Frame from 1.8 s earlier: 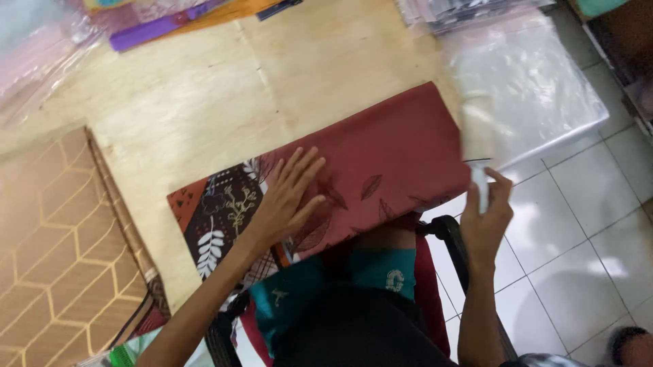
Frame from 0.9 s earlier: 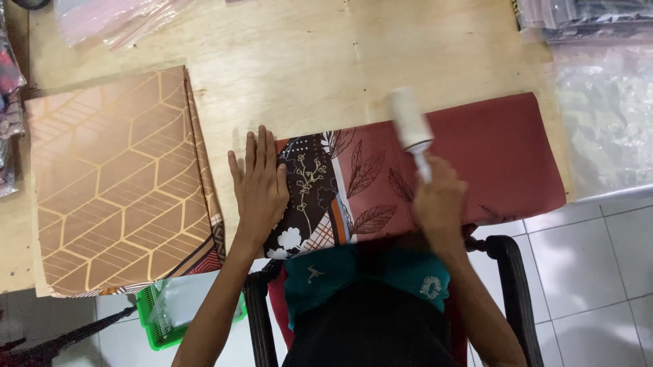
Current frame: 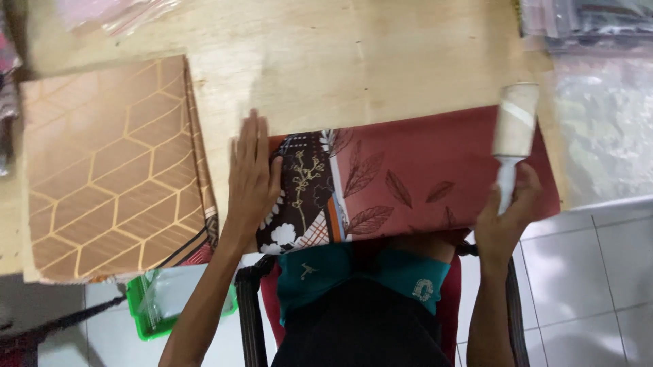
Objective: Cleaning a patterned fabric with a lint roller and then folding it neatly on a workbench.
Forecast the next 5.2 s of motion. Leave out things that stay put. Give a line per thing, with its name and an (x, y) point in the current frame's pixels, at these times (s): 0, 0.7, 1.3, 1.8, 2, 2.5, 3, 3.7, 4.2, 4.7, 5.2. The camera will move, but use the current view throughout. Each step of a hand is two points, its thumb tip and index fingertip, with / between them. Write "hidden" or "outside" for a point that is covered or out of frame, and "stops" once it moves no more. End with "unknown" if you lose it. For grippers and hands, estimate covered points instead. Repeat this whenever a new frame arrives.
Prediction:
white lint roller: (513, 141) (309, 261) (352, 182) (407, 139) (502, 119) (499, 68) (546, 51) outside outside outside (483, 158)
maroon leaf-patterned fabric: (403, 178) (398, 182) (401, 182) (407, 176) (407, 176) (404, 177) (407, 175) (400, 115) (389, 126) (389, 110) (407, 150)
left hand: (279, 154)/(264, 117) (277, 158)/(285, 139) (272, 162)/(283, 144) (301, 178)/(291, 147) (302, 178)/(291, 146) (272, 147)/(269, 139) (263, 137)/(259, 148) outside outside (268, 148)/(246, 126) (275, 240)/(269, 217)
right hand: (499, 187)/(525, 167) (348, 258)/(336, 241) (382, 223)/(380, 197) (427, 181)/(420, 164) (501, 164)/(507, 145) (509, 101)/(510, 90) (540, 85)/(546, 80) outside outside outside/(494, 4) (475, 212)/(465, 202)

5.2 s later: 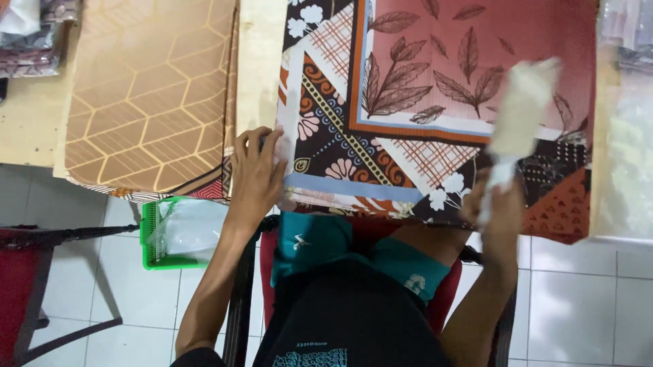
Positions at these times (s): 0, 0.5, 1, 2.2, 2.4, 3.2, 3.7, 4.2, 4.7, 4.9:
white lint roller: (515, 131) (387, 206) (555, 231) (651, 244) outside outside (630, 247) (627, 250) (527, 203) (400, 181)
maroon leaf-patterned fabric: (437, 102) (437, 102) (444, 118) (433, 105) (441, 98) (442, 102) (440, 102) (439, 91) stops
left hand: (282, 160)/(282, 133) (346, 207)/(353, 175) (337, 200)/(342, 191) (344, 200)/(344, 188) (340, 196)/(341, 192) (326, 190)/(332, 186) (321, 199)/(320, 186) (291, 142)/(279, 119) (285, 195)/(259, 186) (293, 180)/(278, 164)
right hand: (488, 186)/(481, 174) (390, 249)/(390, 239) (497, 240)/(498, 246) (555, 232)/(575, 241) (554, 233)/(575, 242) (565, 231)/(600, 232) (566, 231)/(595, 257) (561, 227)/(598, 241) (483, 232)/(478, 229) (395, 220)/(397, 212)

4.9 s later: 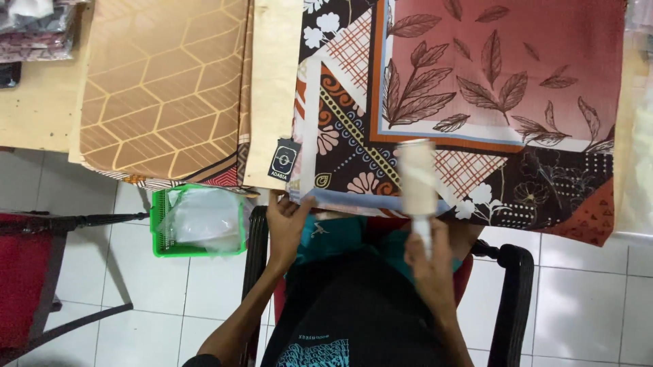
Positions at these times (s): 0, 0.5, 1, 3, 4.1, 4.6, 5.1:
white lint roller: (419, 194) (349, 193) (490, 192) hidden (551, 184) (594, 203) (621, 203)
maroon leaf-patterned fabric: (457, 107) (457, 104) (452, 117) (443, 106) (457, 131) (457, 140) (447, 141)
left hand: (311, 197)/(294, 179) (304, 192)/(304, 187) (297, 196)/(304, 205) unknown
right hand: (415, 235)/(416, 224) (355, 241)/(350, 226) (471, 234)/(464, 219) outside (491, 232)/(504, 214) (537, 241)/(542, 228) (564, 235)/(565, 230)

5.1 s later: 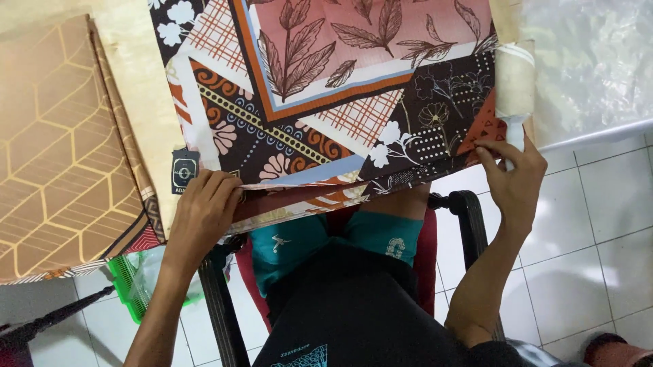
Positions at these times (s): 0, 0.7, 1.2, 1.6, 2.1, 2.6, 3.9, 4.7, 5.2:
white lint roller: (515, 98) (528, 104) (444, 144) (398, 158) (448, 145) (428, 124) (496, 80) (372, 125) (477, 118)
maroon leaf-patterned fabric: (337, 92) (335, 76) (329, 39) stops
left hand: (240, 187)/(239, 186) (243, 204)/(243, 189) (268, 199)/(254, 167) (280, 184)/(267, 142) (280, 184)/(268, 140) (283, 165)/(261, 121) (285, 156)/(258, 102) (241, 141)/(230, 108) (317, 179)/(312, 131)
right hand: (480, 147)/(479, 141) (485, 148)/(485, 145) (440, 199)/(458, 175) (406, 202)/(416, 188) (454, 186)/(461, 174) (439, 170)/(450, 157) (487, 124)/(502, 116) (388, 166)/(397, 147) (443, 161)/(472, 154)

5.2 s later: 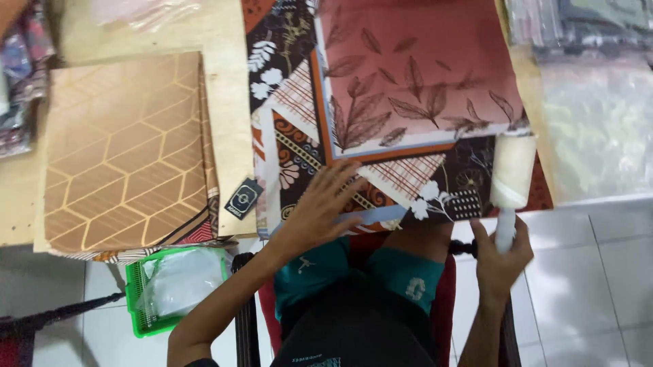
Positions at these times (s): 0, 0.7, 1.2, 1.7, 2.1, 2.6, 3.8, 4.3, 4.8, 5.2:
white lint roller: (510, 188) (460, 196) (531, 173) (489, 113) (462, 122) (485, 114) (348, 216) (532, 207) (539, 207) (383, 130)
left hand: (365, 223)/(366, 181) (399, 156)/(404, 107) (396, 152)/(397, 101) (401, 134)/(399, 76) (401, 135)/(397, 77) (399, 136)/(395, 78) (331, 164)/(329, 137) (345, 199)/(336, 157) (350, 220)/(352, 175) (278, 103)/(277, 84)
right hand: (477, 221)/(505, 218) (471, 235)/(471, 222) (524, 209)/(528, 201) (487, 154)/(497, 142) (471, 156)/(479, 145) (481, 150)/(492, 141) (362, 255)/(361, 234) (514, 245)/(527, 236) (524, 243)/(538, 234) (401, 176)/(401, 156)

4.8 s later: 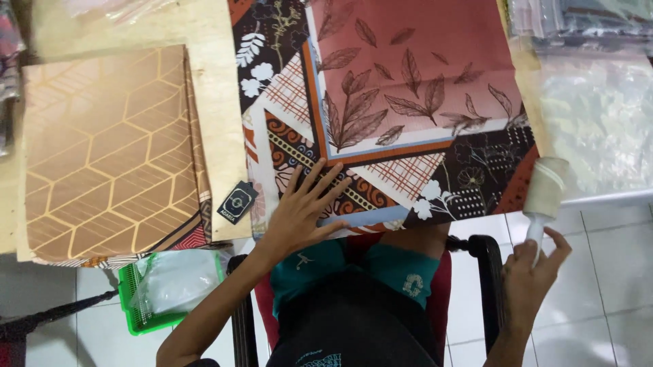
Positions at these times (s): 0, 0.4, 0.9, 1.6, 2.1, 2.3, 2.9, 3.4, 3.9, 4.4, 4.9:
white lint roller: (542, 204) (382, 128) (308, 160) (318, 270) (401, 184) (438, 187) (544, 183) (570, 190) (454, 120) (499, 104) (524, 111)
left hand: (350, 223)/(351, 177) (272, 105)/(270, 84) (301, 100)/(305, 84) (299, 109)/(306, 84) (350, 202)/(339, 155) (351, 208)/(341, 162) (353, 210)/(341, 162) (353, 208)/(343, 160) (419, 127)/(425, 68) (413, 128)/(421, 69) (410, 130)/(418, 70)
right hand: (527, 241)/(540, 231) (401, 176)/(401, 155) (350, 173)/(335, 160) (365, 261)/(344, 251) (416, 226)/(417, 207) (447, 227)/(455, 211) (531, 220)/(543, 213) (553, 219)/(564, 214) (460, 156)/(469, 139) (495, 142)/(505, 127) (516, 146)/(529, 133)

